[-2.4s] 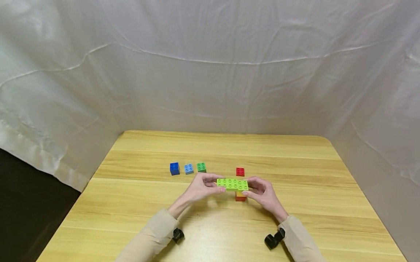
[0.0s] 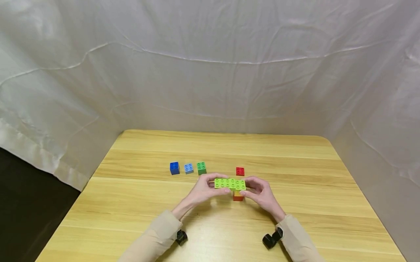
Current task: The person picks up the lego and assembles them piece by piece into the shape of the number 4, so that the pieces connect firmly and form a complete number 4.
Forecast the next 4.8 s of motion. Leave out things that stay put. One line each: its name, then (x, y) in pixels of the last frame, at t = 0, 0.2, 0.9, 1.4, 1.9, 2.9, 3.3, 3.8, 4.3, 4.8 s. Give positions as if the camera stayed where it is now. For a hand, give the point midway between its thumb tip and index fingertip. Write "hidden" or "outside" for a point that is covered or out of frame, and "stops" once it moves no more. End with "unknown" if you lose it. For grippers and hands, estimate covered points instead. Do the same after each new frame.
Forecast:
flat red lego brick: (240, 171) (240, 171) (240, 171) (240, 171) (240, 171) (241, 171) (242, 173) (243, 175) (241, 181) (240, 183)
right hand: (242, 187) (242, 187) (248, 179) (247, 172) (243, 169) (242, 170) (243, 172) (245, 175) (243, 181) (241, 184)

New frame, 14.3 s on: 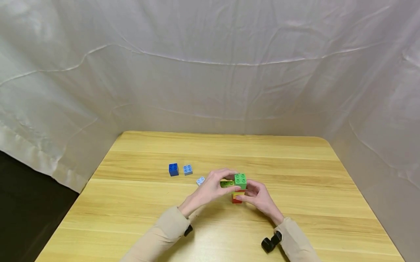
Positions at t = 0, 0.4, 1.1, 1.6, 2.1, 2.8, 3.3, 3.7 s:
left hand: (241, 182) (242, 182) (242, 183) (242, 183) (242, 183) (242, 182) (239, 181) (229, 180)

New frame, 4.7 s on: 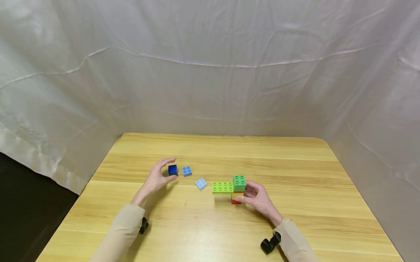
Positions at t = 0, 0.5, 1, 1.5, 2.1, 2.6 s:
dark blue square lego brick: (173, 170) (172, 170) (172, 171) (174, 170) (185, 169) (202, 173)
left hand: (178, 168) (175, 169) (173, 170) (174, 170) (185, 168) (202, 174)

